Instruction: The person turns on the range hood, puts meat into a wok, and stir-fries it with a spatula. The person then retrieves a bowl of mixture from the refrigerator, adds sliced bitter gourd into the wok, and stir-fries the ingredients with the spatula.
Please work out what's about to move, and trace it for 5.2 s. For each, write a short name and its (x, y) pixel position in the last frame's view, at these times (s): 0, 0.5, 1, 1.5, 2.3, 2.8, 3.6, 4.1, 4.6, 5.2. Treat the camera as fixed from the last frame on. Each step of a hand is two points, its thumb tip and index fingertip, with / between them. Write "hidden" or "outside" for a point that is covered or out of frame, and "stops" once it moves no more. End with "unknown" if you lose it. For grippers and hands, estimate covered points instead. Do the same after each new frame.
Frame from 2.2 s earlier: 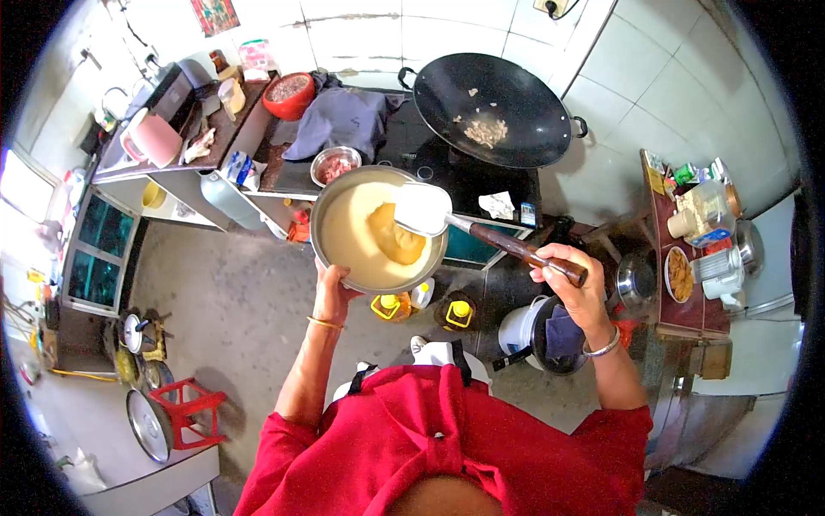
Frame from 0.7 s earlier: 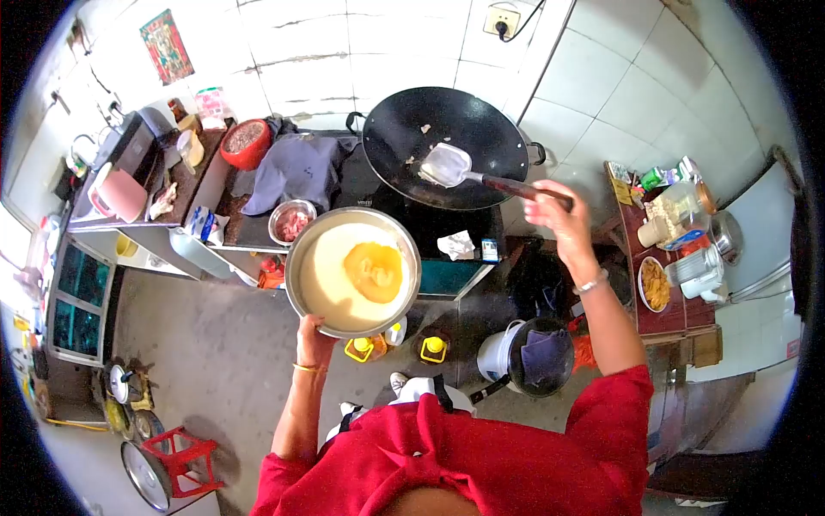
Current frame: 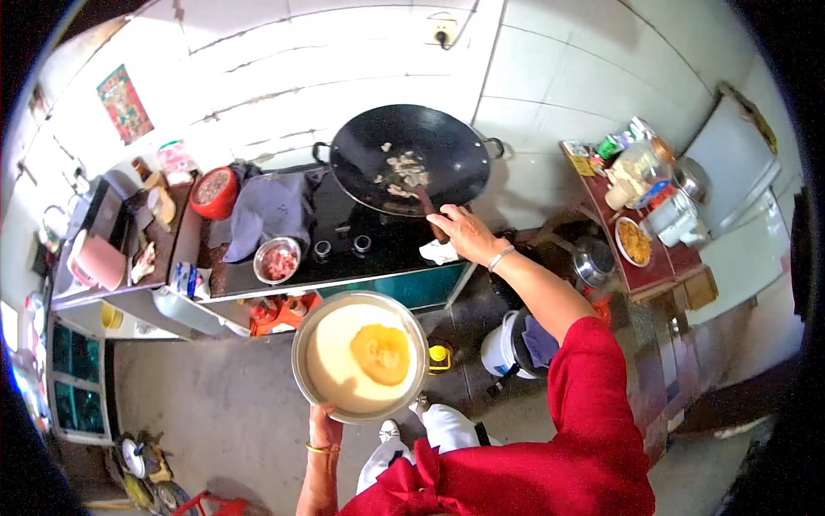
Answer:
metal bowl of yellow mixture: (360, 356) (483, 379) (667, 376) (688, 309) (670, 265) (679, 266) hidden hidden hidden hidden
metal spatula with wooden handle: (424, 199) (511, 242) (511, 242) (511, 242) (511, 242) (511, 242) (511, 242) hidden hidden hidden
left hand: (327, 403)/(328, 385) (435, 414)/(440, 393) (661, 390)/(656, 376) (684, 323)/(677, 315) (673, 286)/(663, 278) (676, 294)/(663, 291) outside outside outside (105, 446)/(106, 447)
right hand: (449, 233)/(435, 219) (569, 426)/(570, 421) (605, 498)/(603, 500) (646, 463)/(644, 464) (685, 370)/(684, 373) (666, 356)/(665, 359) (554, 415)/(553, 416) (339, 437)/(340, 437) (213, 403)/(217, 402) (103, 362)/(105, 363)

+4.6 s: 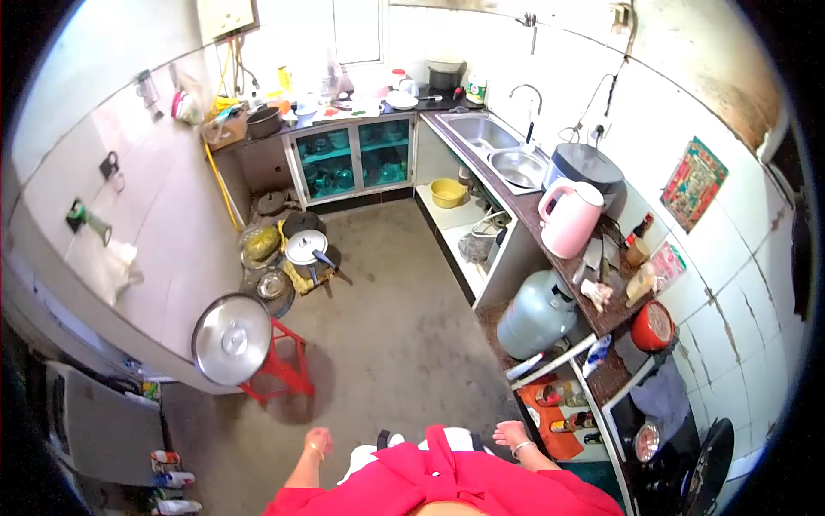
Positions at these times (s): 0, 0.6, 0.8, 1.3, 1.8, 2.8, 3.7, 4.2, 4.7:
pink plastic colander: hidden (371, 92) (371, 92) (371, 92) (371, 92) (379, 74) (442, 67) stops
white ceramic bowl: hidden hidden hidden hidden hidden (388, 62) (388, 62) (371, 85) (373, 80)
pile of sliced bitter gourd: hidden hidden hidden hidden hidden hidden (383, 70) (370, 89) (372, 85)
left hand: (328, 437)/(328, 439) (332, 238)/(332, 240) (337, 179)/(337, 182) (355, 96)/(355, 98) (349, 109)/(346, 111) (375, 69)/(373, 67) (397, 64)/(396, 60) (365, 99)/(362, 100) (368, 95)/(364, 94)
right hand: (498, 424)/(497, 425) (445, 233)/(444, 236) (426, 176)/(423, 179) (438, 123)/(437, 124) (439, 61)/(442, 57) (440, 43)/(442, 44) (448, 53)/(449, 52) (439, 62)/(440, 55) (444, 115)/(448, 114)

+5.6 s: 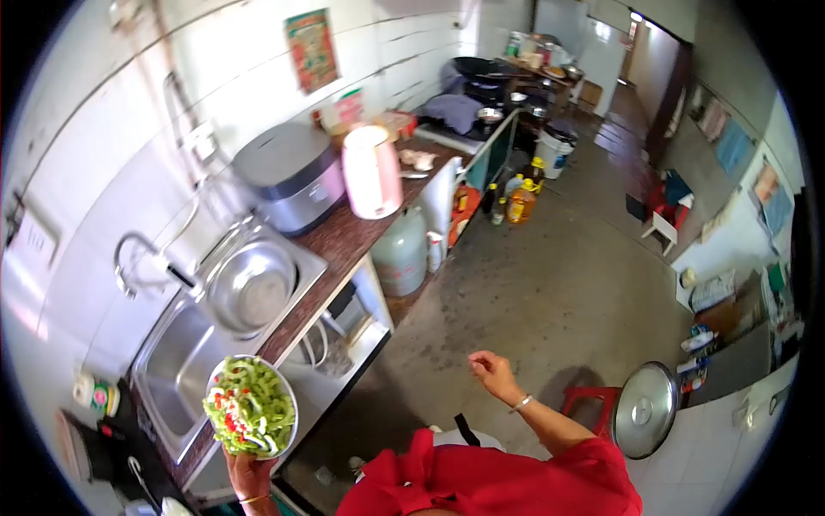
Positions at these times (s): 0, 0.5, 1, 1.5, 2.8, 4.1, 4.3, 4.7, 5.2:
metal spatula with wooden handle: hidden hidden (506, 73) (506, 73) (518, 59) (514, 56) (501, 59) (503, 60) (502, 67)
white ceramic bowl: (251, 408) (455, 206) (525, 136) (545, 96) (496, 47) (529, 57) (519, 54) (488, 64) (499, 64)
pile of sliced bitter gourd: (249, 406) (437, 222) (513, 147) (529, 112) (499, 67) (495, 65) (489, 68) (485, 72) (475, 79)
left hand: (250, 451)/(230, 426) (421, 245)/(412, 224) (508, 151)/(498, 142) (533, 115)/(524, 110) (484, 56)/(482, 47) (516, 117)/(503, 118) (500, 109)/(486, 109) (463, 109)/(451, 110) (464, 135)/(453, 140)
right hand: (473, 365)/(471, 359) (585, 275)/(581, 274) (615, 249)/(616, 249) (588, 137)/(589, 129) (526, 54)/(524, 54) (514, 47)/(514, 51) (504, 52)/(503, 54) (509, 56)/(507, 57) (506, 57)/(503, 61)

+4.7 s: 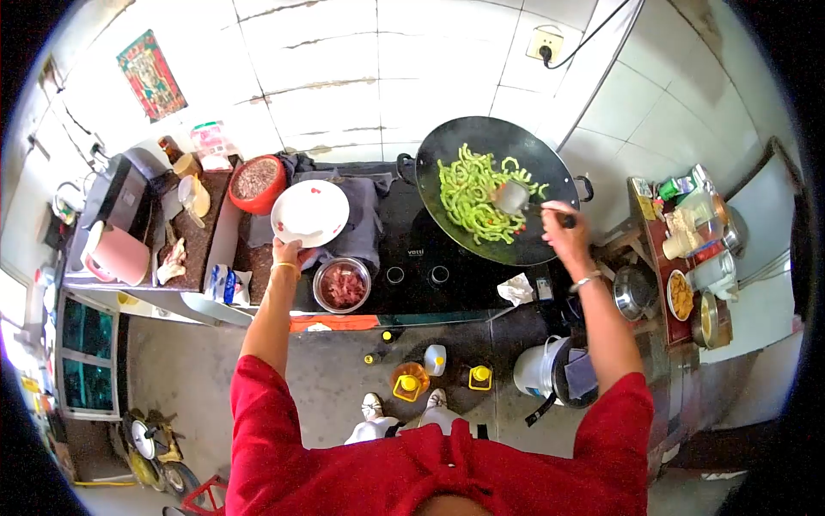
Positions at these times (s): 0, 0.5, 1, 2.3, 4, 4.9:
metal spatula with wooden handle: (535, 206) (527, 216) (547, 220) (522, 241) hidden (518, 260)
white ceramic bowl: (309, 213) (220, 263) (192, 251) stops
small piece of bitter gourd: hidden hidden hidden hidden (505, 327) (427, 371)
left hand: (300, 242)/(290, 227) (224, 287)/(214, 279) (194, 272)/(192, 265) (317, 383)/(317, 384) (505, 330)/(504, 331) (426, 377)/(429, 366)
right hand: (548, 210)/(547, 207) (553, 204)/(548, 206) (574, 208)/(582, 210) (533, 275)/(525, 261) (506, 503)/(502, 505) (521, 465)/(525, 458)

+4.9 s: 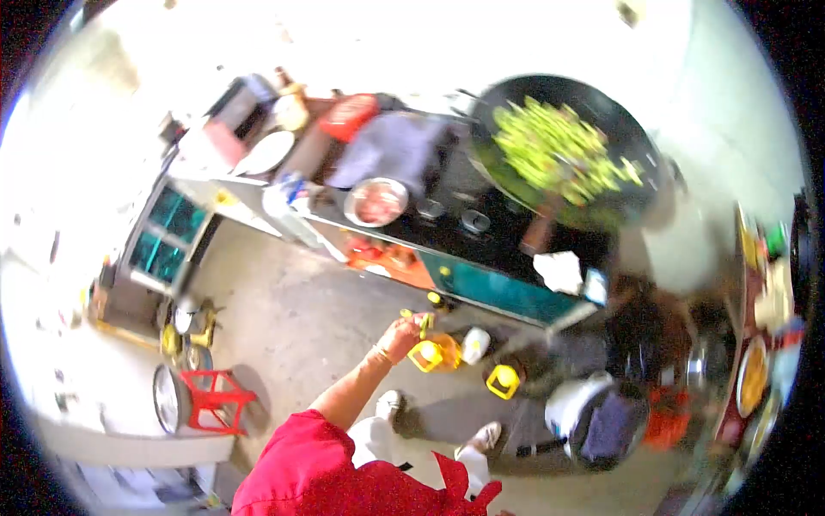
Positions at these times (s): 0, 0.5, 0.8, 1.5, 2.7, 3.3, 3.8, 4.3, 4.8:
small piece of bitter gourd: (420, 321) (204, 314) (170, 271) (171, 162) (198, 137) (191, 151) (210, 141) (253, 121) (406, 79)
faucet handle: hidden hidden hidden (182, 118) (209, 114) (192, 114) hidden hidden hidden
left hand: (415, 327)/(426, 319) (200, 316)/(204, 312) (166, 274)/(169, 270) (169, 164)/(172, 161) (195, 137)/(199, 136) (192, 150)/(191, 154) (204, 198)/(202, 201) (262, 238)/(262, 236) (399, 105)/(401, 95)
right hand: (491, 500)/(502, 495) (346, 377)/(347, 380) (322, 315)/(324, 319) (184, 143)/(185, 139) (213, 119)/(215, 122) (181, 153)/(184, 156) (198, 267)/(204, 267) (240, 359)/(246, 360) (314, 415)/(320, 414)

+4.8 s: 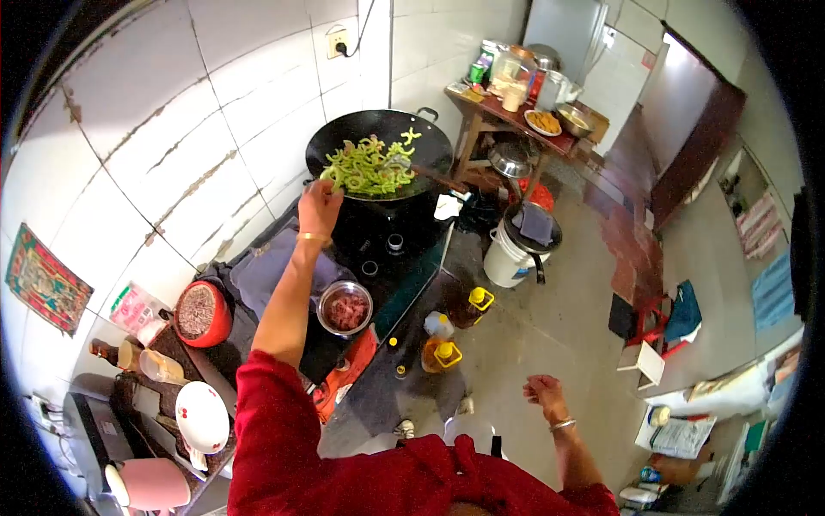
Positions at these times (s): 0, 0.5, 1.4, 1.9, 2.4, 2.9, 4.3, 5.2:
metal spatula with wooden handle: (423, 172) (423, 172) (410, 164) (444, 117) (391, 123) (462, 120) (405, 138) (420, 111)
left hand: (338, 197)/(329, 192) (340, 363)/(336, 364) (386, 459)/(388, 460) (431, 464)/(433, 464) (425, 456)/(427, 456) (409, 447)/(410, 447) (432, 450)/(435, 451) (433, 446)/(437, 446)
right hand: (535, 380)/(530, 380) (482, 181)/(473, 172) (432, 132)/(428, 143) (447, 100)/(448, 105) (402, 113)/(399, 117) (460, 92)/(461, 101) (419, 126)/(416, 129) (431, 101)/(429, 103)

